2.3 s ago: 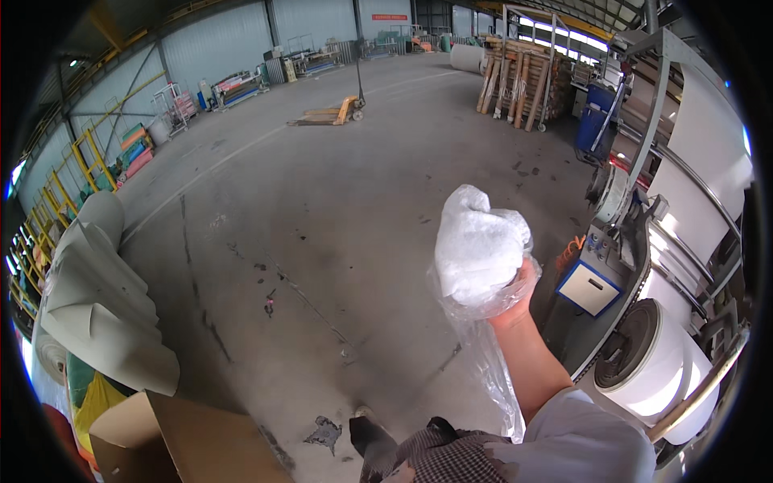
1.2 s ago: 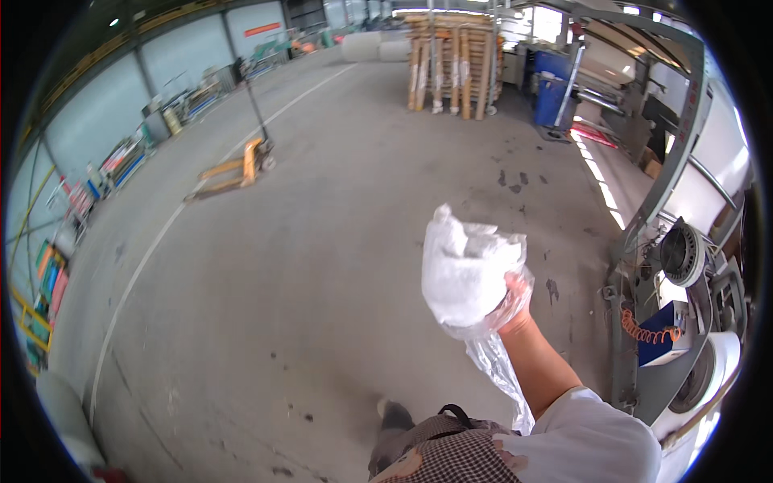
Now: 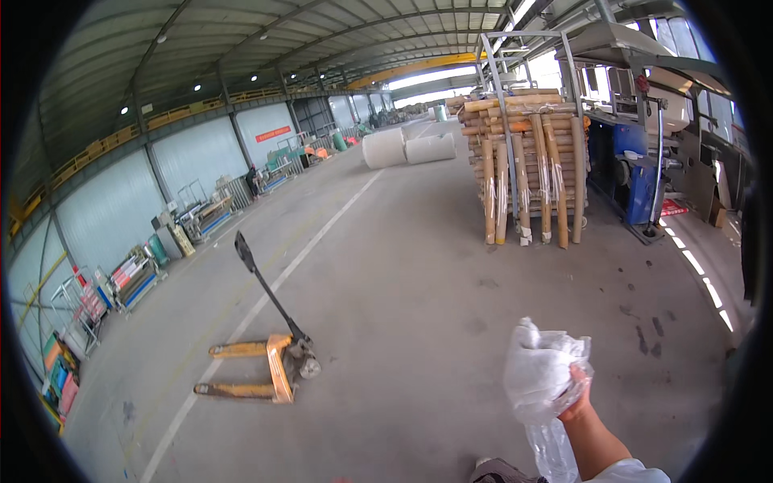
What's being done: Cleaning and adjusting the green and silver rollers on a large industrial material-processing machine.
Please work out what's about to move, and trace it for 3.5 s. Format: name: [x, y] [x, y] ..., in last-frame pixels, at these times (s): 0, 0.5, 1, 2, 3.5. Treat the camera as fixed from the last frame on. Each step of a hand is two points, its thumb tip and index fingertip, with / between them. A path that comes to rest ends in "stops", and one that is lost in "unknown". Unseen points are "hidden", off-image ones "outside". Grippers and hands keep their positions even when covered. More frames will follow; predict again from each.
white cloth wad with clear plastic film: [545, 372] [426, 242] [399, 199] [337, 179] [300, 173]
left hand: [344, 482]/[340, 479] [354, 456]/[358, 462] [339, 291]/[337, 292] [304, 237]/[303, 240] [289, 232]/[290, 237]
right hand: [571, 366]/[546, 356] [442, 229]/[429, 232] [407, 192]/[400, 192] [342, 174]/[339, 175] [303, 169]/[301, 170]

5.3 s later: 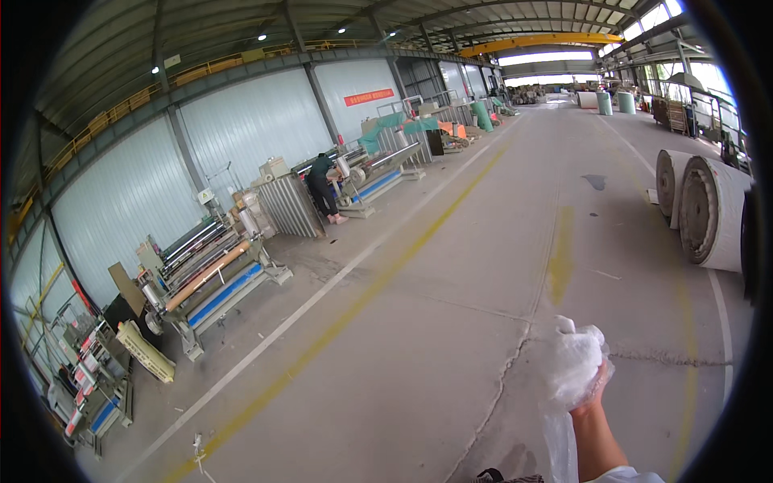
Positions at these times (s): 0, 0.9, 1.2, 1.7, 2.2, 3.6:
white cloth wad with clear plastic film: [575, 362] [422, 215] [367, 192] [345, 184] [313, 188] [262, 189]
left hand: outside [348, 303]/[350, 308] [351, 361]/[355, 367] [318, 266]/[318, 262] [307, 283]/[312, 287] [264, 240]/[263, 242]
right hand: [600, 351]/[580, 337] [430, 206]/[425, 207] [375, 184]/[368, 184] [348, 177]/[344, 178] [319, 181]/[314, 184] [264, 186]/[263, 187]

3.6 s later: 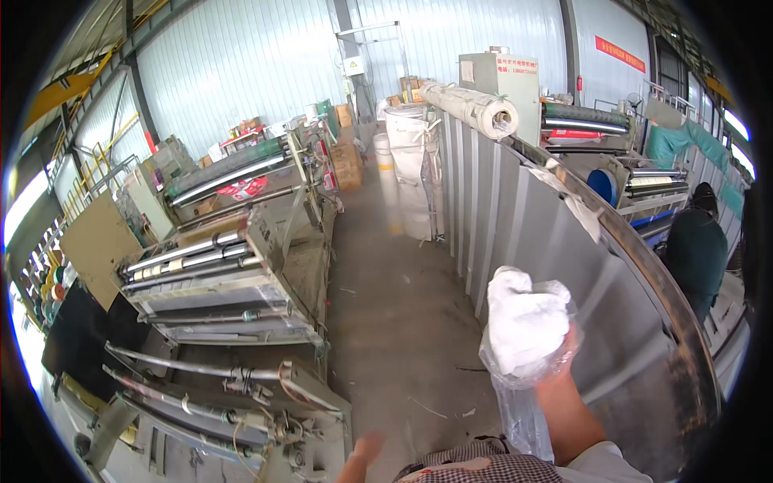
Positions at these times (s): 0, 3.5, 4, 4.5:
white cloth wad with clear plastic film: [528, 324] [172, 178] [196, 168] [215, 156]
left hand: [383, 442]/[378, 440] [259, 222]/[248, 231] [268, 240]/[255, 248] unknown
right hand: [558, 320]/[543, 309] [177, 165]/[169, 168] [194, 168]/[191, 171] [211, 161]/[210, 158]

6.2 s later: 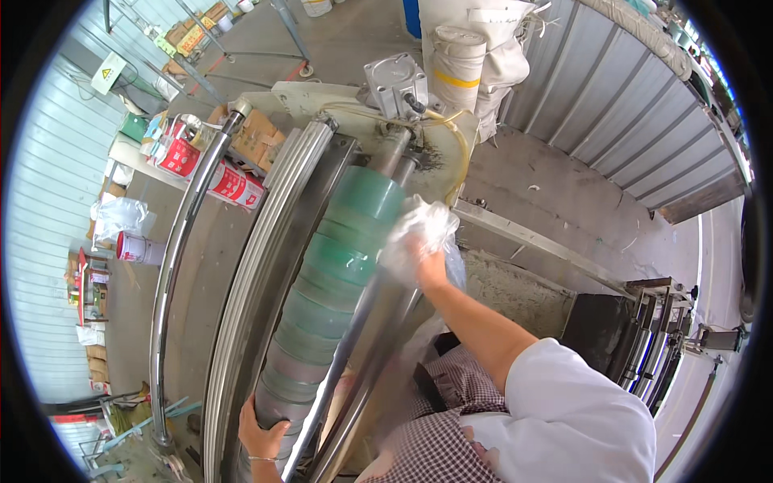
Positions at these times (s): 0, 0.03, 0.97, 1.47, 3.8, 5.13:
white cloth wad with clear plastic film: [420, 237] [417, 239] [381, 314] [375, 338] [346, 407] outside
left hand: [293, 424]/[251, 397] [293, 423]/[251, 397] [289, 421]/[250, 395] [291, 421]/[252, 395] outside outside
right hand: [409, 241]/[408, 237] [404, 245]/[404, 239] [354, 325]/[357, 304] [346, 367]/[343, 358] [346, 402]/[335, 405] outside

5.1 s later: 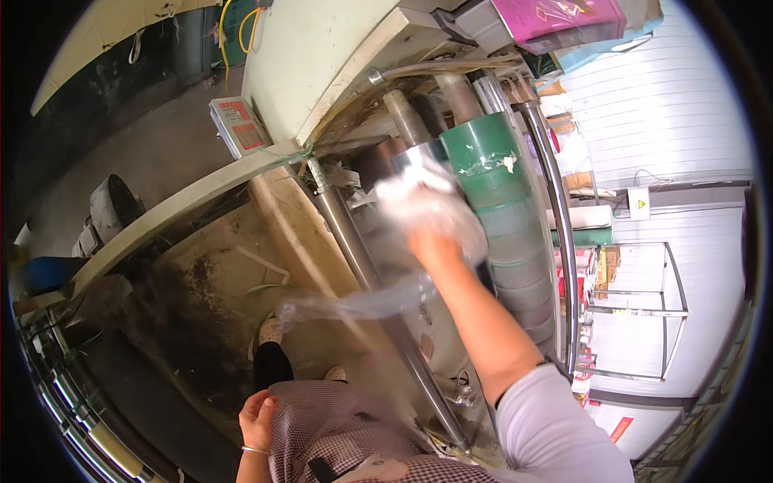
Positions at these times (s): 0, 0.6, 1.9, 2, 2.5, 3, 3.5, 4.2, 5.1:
white cloth wad with clear plastic film: [426, 205] [421, 175] [437, 274] [429, 230] [433, 227] [443, 239] [455, 253] [404, 172] [401, 218]
left hand: [269, 399]/[268, 393] [255, 397]/[257, 392] [245, 411]/[247, 406] [245, 406]/[247, 400] [246, 402]/[246, 392] [242, 398]/[242, 389] [257, 392]/[256, 383] [247, 404]/[248, 395] [257, 422]/[258, 413]
right hand: [406, 221]/[413, 208] [411, 196]/[414, 188] [434, 288]/[432, 281] [429, 261]/[425, 254] [419, 208]/[421, 202] [412, 208]/[417, 200] [423, 217]/[429, 206] [384, 179]/[386, 173] [393, 217]/[398, 223]

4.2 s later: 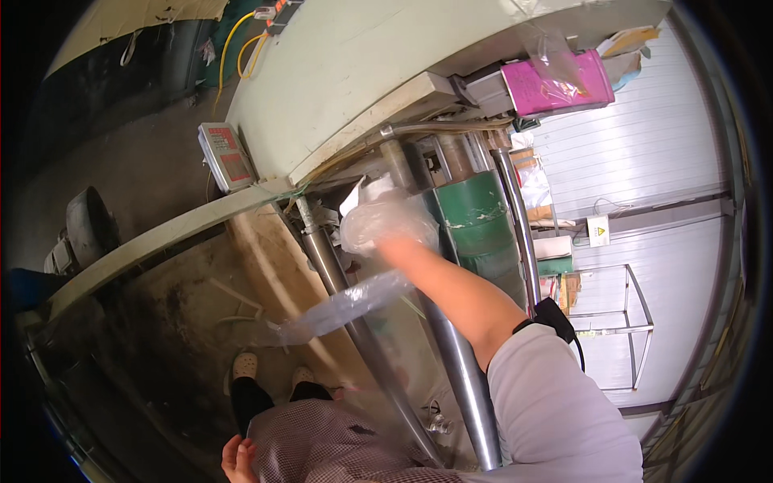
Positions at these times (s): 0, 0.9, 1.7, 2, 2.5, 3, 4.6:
white cloth wad with clear plastic film: [386, 219] [377, 259] [379, 270] [380, 209] [409, 219] [409, 209] [416, 297]
left hand: [240, 445]/[238, 435] [249, 462]/[247, 453] [266, 459]/[264, 450] [262, 460]/[259, 450] [259, 462]/[255, 450] [249, 456]/[245, 443] [240, 439]/[234, 426]
right hand: [368, 225]/[369, 218] [370, 259]/[374, 264] [379, 274]/[381, 271] [393, 253]/[391, 246] [408, 251]/[412, 246] [404, 245]/[414, 246] [387, 298]/[390, 292]

